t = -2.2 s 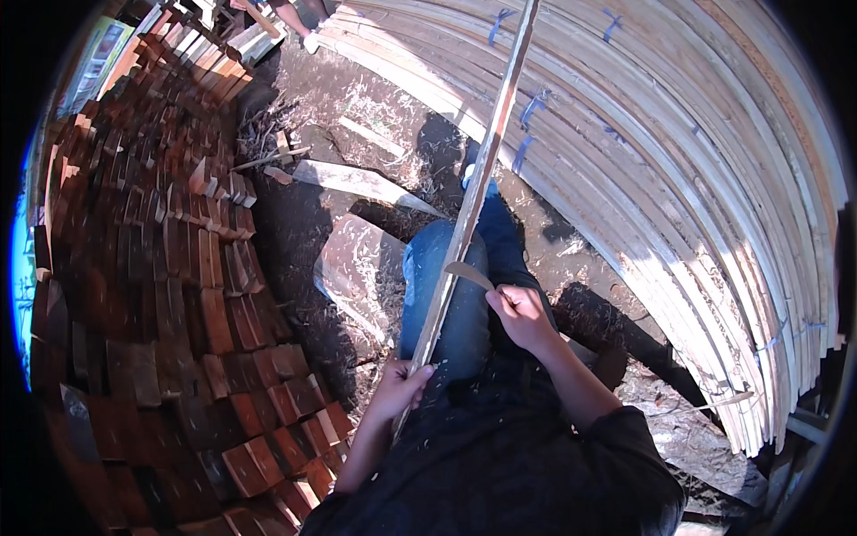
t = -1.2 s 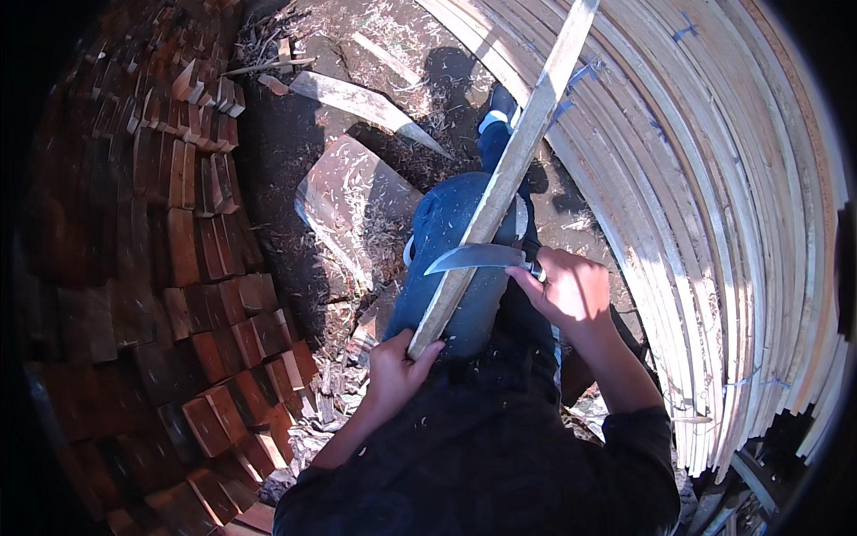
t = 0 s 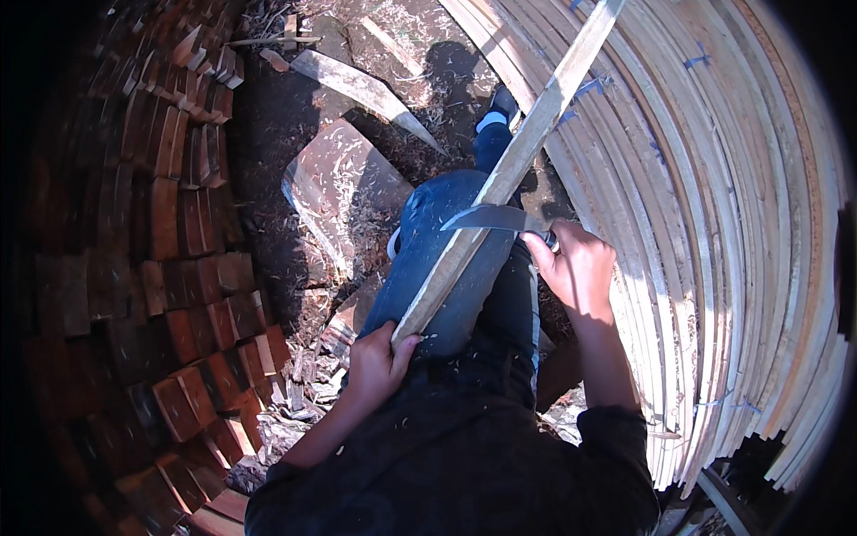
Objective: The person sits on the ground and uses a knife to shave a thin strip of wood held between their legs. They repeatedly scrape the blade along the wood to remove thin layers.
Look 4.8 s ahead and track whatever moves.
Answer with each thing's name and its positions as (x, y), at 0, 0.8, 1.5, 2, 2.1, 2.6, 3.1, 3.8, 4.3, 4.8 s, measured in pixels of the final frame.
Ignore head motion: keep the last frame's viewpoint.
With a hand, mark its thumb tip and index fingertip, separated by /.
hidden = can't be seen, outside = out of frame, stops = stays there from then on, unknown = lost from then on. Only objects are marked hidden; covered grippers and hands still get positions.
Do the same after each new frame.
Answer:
long thin wooden strip: (517, 161) (535, 155) (528, 149) (530, 144) (524, 142) (530, 145) (529, 134) (545, 132) (553, 130) (547, 125)
curved-blade knife: (509, 220) (567, 195) (672, 105) (541, 171) (537, 166) (610, 90) (560, 87) (587, 89) (676, 37) (589, 199)
right hand: (522, 236)/(560, 246) (576, 216)/(596, 233) (674, 119)/(672, 160) (553, 190)/(589, 206) (545, 181)/(585, 194) (615, 108)/(650, 134) (574, 110)/(617, 135) (599, 105)/(636, 123) (686, 49)/(707, 88) (589, 212)/(578, 241)

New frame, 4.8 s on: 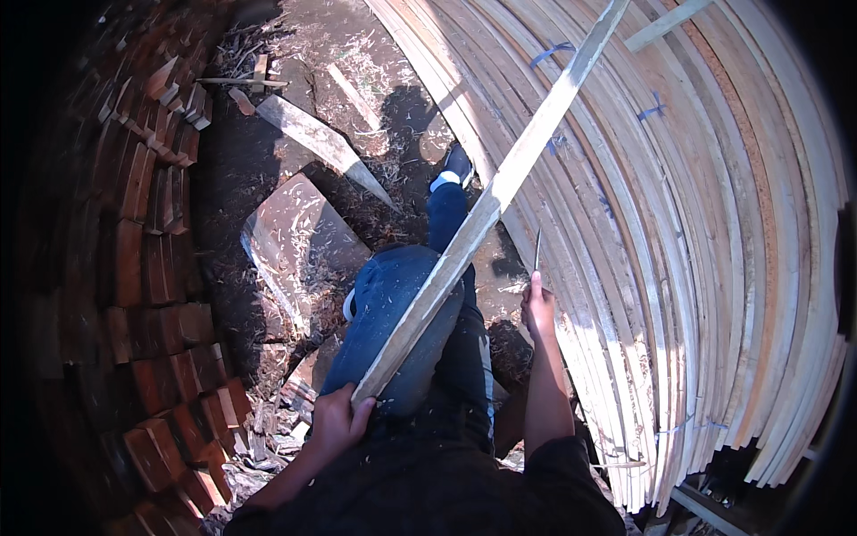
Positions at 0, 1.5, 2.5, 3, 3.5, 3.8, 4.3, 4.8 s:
long thin wooden strip: (498, 196) (444, 287) (468, 278) (468, 276) (471, 279) (463, 279) (472, 269) (480, 269)
curved-blade knife: (537, 260) (473, 254) (447, 344) (488, 311) (452, 332) (449, 327) (488, 294) (487, 319)
left hand: (373, 400)/(356, 402) (367, 476)/(351, 460) (394, 410)/(369, 406) (387, 404)/(365, 406) stops
right hand: (537, 272)/(526, 300) (429, 314)/(450, 294) (464, 370)/(477, 370) (496, 343)/(512, 345) (468, 357)/(482, 356) (468, 350)/(488, 352) (495, 321)/(517, 329) (483, 359)/(490, 365)

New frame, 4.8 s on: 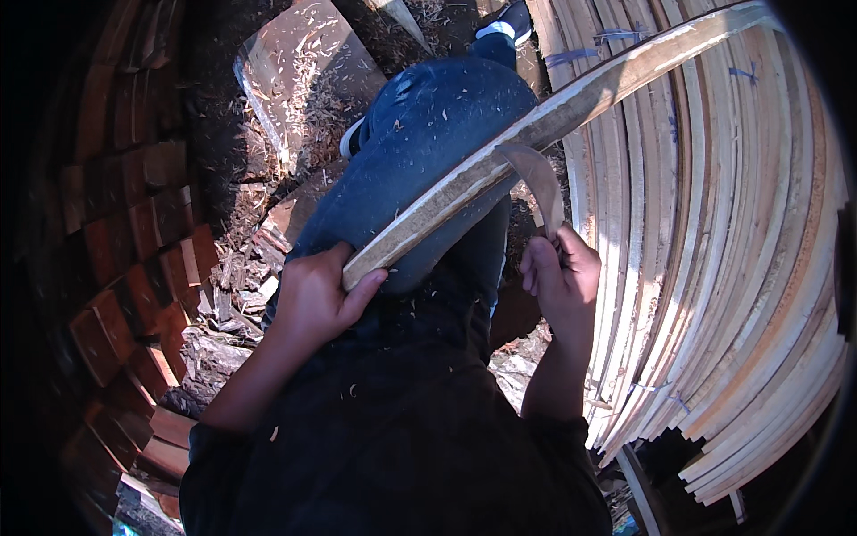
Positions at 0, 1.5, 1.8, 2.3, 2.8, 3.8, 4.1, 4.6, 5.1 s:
long thin wooden strip: (552, 121) (526, 116) (525, 118) (530, 122) (526, 114) (556, 90) (559, 91) (558, 95) (575, 81)
curved-blade knife: (544, 188) (492, 176) (621, 120) (509, 169) (565, 129) (730, 112) (562, 122) (540, 138) (671, 88)
left hand: (382, 272)/(348, 272) (369, 273)/(337, 274) (369, 273)/(337, 273) (373, 275)/(339, 272) (370, 271)/(338, 272) (361, 274)/(329, 273) (358, 280)/(325, 279) stops
right hand: (525, 238)/(530, 249) (495, 206)/(527, 223) (615, 150)/(618, 194) (512, 197)/(531, 207) (569, 154)/(590, 187) (725, 130)/(712, 177) (570, 148)/(591, 174) (543, 158)/(575, 177) (670, 113)/(666, 154)

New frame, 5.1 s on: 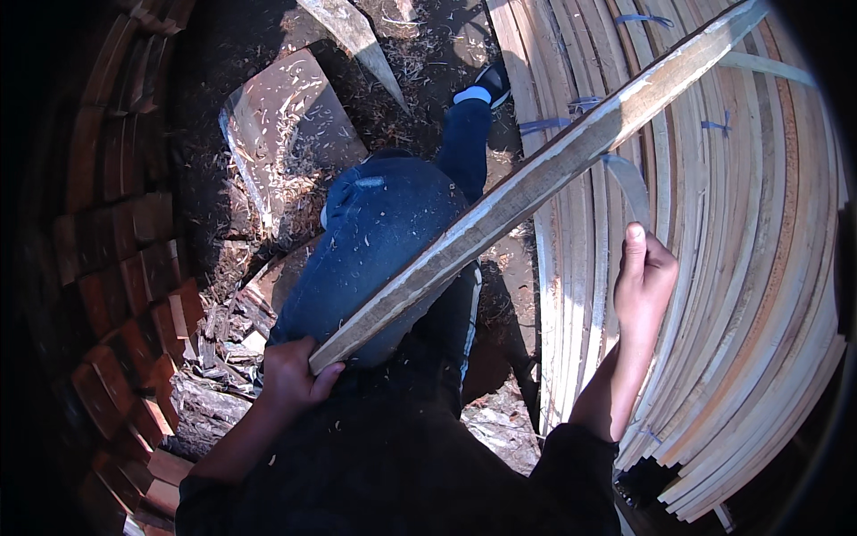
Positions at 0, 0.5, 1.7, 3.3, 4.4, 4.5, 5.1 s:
long thin wooden strip: (542, 174) (531, 161) (546, 164) (541, 132) (457, 246) (453, 248) (435, 248)
curved-blade knife: (633, 192) (536, 196) (548, 228) (743, 150) (424, 322) (427, 319) (435, 302)
left hand: (344, 366)/(312, 363) (340, 368)/(309, 365) (340, 366)/(309, 363) (335, 360)/(311, 358) (351, 346)/(342, 363) (350, 345)/(342, 365) (356, 349)/(341, 374)
right hand: (628, 221)/(621, 253) (539, 227)/(569, 249) (546, 255)/(554, 260) (732, 165)/(710, 206) (428, 345)/(444, 350) (429, 342)/(444, 348) (437, 320)/(469, 329)

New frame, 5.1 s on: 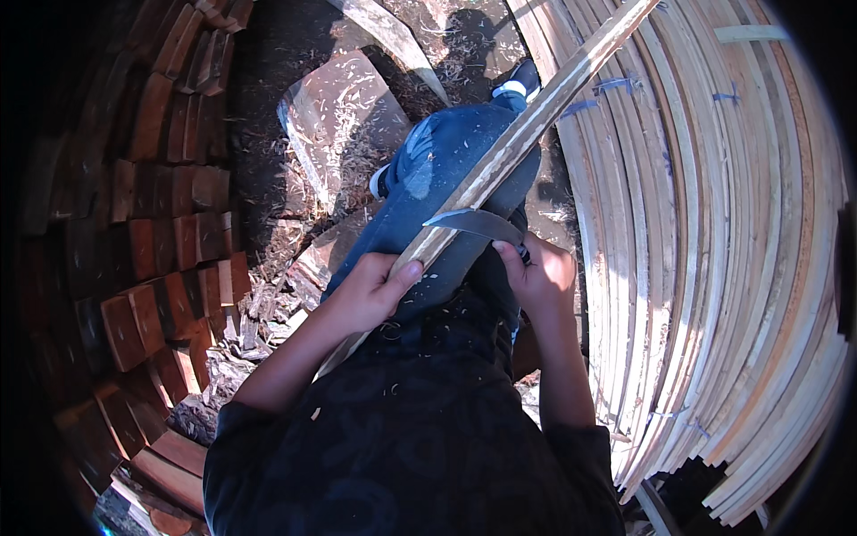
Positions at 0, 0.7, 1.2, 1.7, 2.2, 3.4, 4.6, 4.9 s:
long thin wooden strip: (493, 169) (497, 173) (487, 181) (498, 182) (484, 187) (484, 182) (486, 191) (486, 199)
curved-blade knife: (493, 226) (475, 239) (558, 174) (509, 233) (484, 232) (679, 198) (664, 171) (540, 225)
right hand: (496, 240)/(525, 257) (476, 255)/(504, 271) (569, 199)/(573, 234) (508, 247)/(521, 258) (485, 249)/(520, 263) (663, 212)/(648, 247) (653, 186)/(643, 226) (542, 240)/(552, 260)

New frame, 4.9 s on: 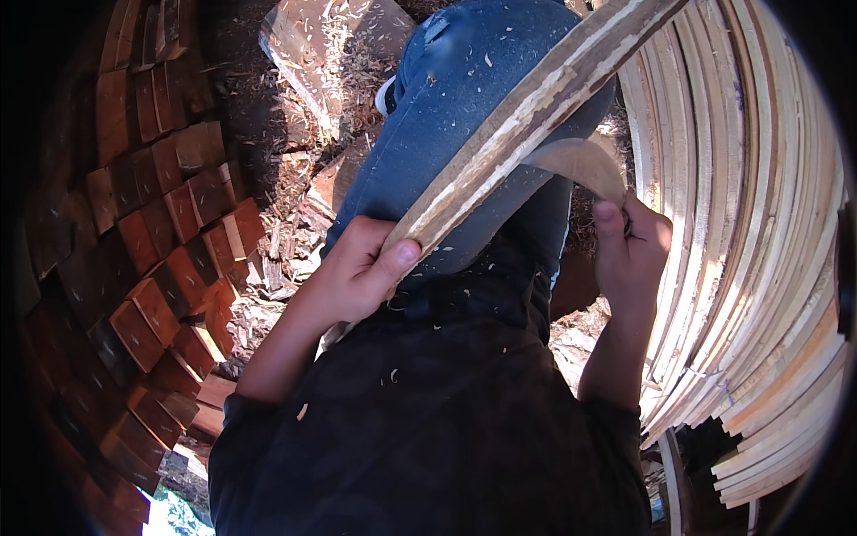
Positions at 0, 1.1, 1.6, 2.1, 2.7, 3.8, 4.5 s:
long thin wooden strip: (516, 127) (534, 106) (533, 99) (562, 98) (565, 85) (565, 87) (574, 65)
curved-blade knife: (595, 166) (550, 163) (718, 73) (556, 163) (579, 142) (768, 166) (579, 121)
left hand: (417, 243)/(391, 278) (414, 237)/(388, 273) (418, 243)/(396, 273) (428, 236)/(398, 268) (437, 237)/(409, 264) (431, 233)/(414, 263) (435, 226)/(420, 259)
right hand: (597, 194)/(607, 214) (561, 188)/(591, 212) (707, 117)/(693, 157) (562, 190)/(579, 204) (576, 166)/(605, 175) (752, 189)/(718, 187) (575, 146)/(598, 152)

